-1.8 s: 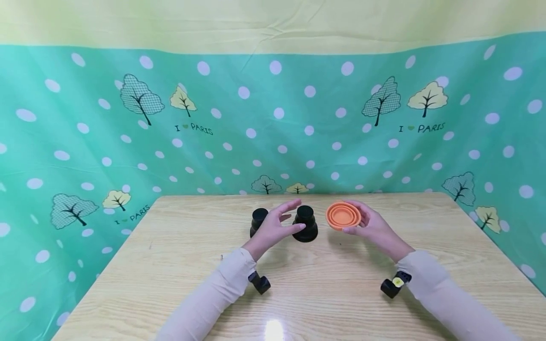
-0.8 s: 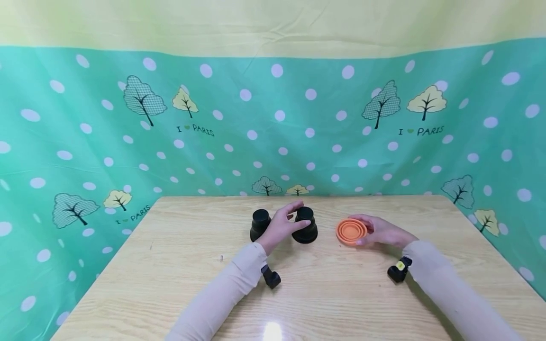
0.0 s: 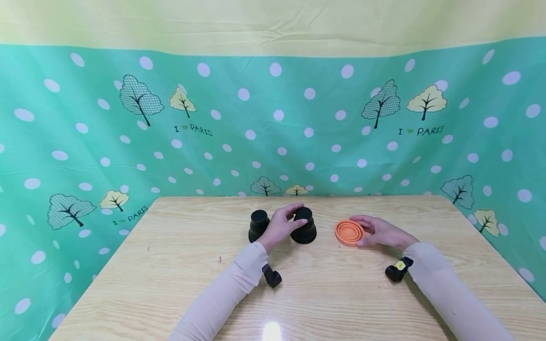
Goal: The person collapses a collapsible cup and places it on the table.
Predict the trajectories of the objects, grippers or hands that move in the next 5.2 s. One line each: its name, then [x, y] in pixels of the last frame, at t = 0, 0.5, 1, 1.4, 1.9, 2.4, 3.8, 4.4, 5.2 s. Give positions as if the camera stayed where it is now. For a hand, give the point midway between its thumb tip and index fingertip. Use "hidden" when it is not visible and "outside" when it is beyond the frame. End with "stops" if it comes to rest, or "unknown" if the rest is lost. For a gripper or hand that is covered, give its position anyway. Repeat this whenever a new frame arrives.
black collapsible cup: [303, 225] [299, 222] [298, 221] [299, 223] [302, 224] [305, 227] [303, 240] [303, 236] [301, 235]
left hand: [303, 212] [298, 211] [294, 213] [296, 217] [299, 218] [299, 223] [298, 225] [295, 224] [293, 222]
right hand: [353, 232] [352, 227] [330, 219] [314, 216] [312, 216] [313, 220] [310, 227] [306, 224] [304, 222]

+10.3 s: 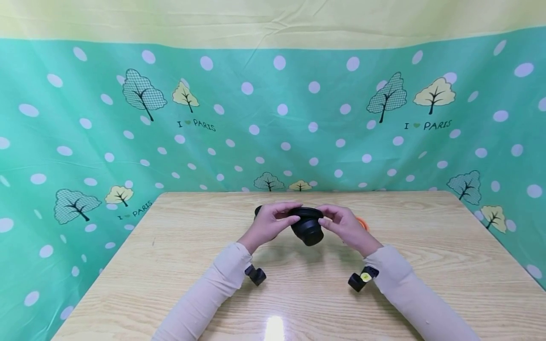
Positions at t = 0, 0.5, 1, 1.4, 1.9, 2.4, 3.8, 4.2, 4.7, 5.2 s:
right hand: [312, 217] [309, 222] [303, 226] [308, 224] [311, 219] [308, 220] [314, 218] [317, 217] [309, 222] [306, 226]

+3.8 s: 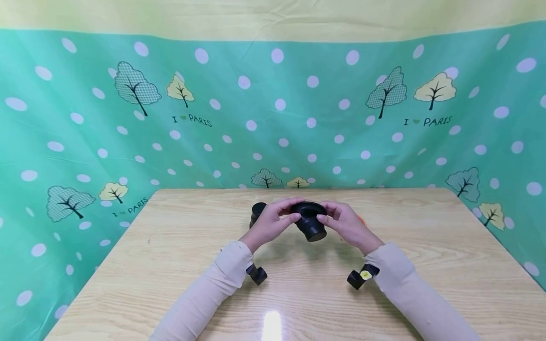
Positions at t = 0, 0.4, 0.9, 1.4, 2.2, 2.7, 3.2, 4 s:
left hand: [300, 209] [303, 210] [301, 213] [300, 212] [298, 208] [298, 208] [298, 212] [301, 224]
right hand: [312, 216] [315, 215] [306, 220] [303, 224] [307, 218] [307, 216] [309, 214] [311, 220]

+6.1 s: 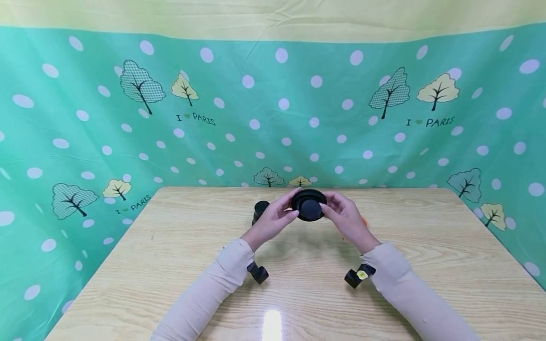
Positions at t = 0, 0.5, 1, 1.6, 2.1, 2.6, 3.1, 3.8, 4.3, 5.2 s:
black collapsible cup: [309, 205] [309, 206] [308, 207] [305, 220] [307, 219] [311, 212] [309, 212] [308, 213] [307, 218] [307, 212]
left hand: [297, 200] [299, 201] [297, 201] [301, 208] stops
right hand: [316, 201] [316, 203] [315, 208] [306, 216] [306, 217] [314, 209] [312, 210] [314, 212] [307, 216] [311, 208]

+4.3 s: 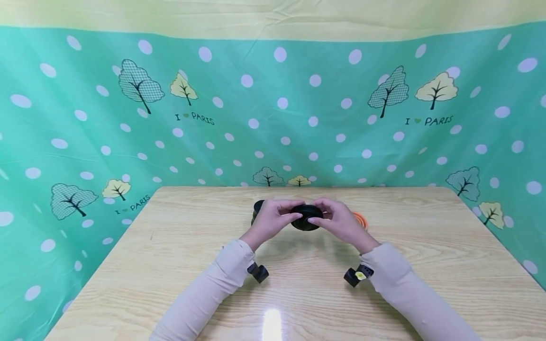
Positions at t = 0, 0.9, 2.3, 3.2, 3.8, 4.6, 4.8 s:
left hand: [301, 210] [298, 207] [298, 209] [297, 215] [296, 207] [295, 209] [282, 203]

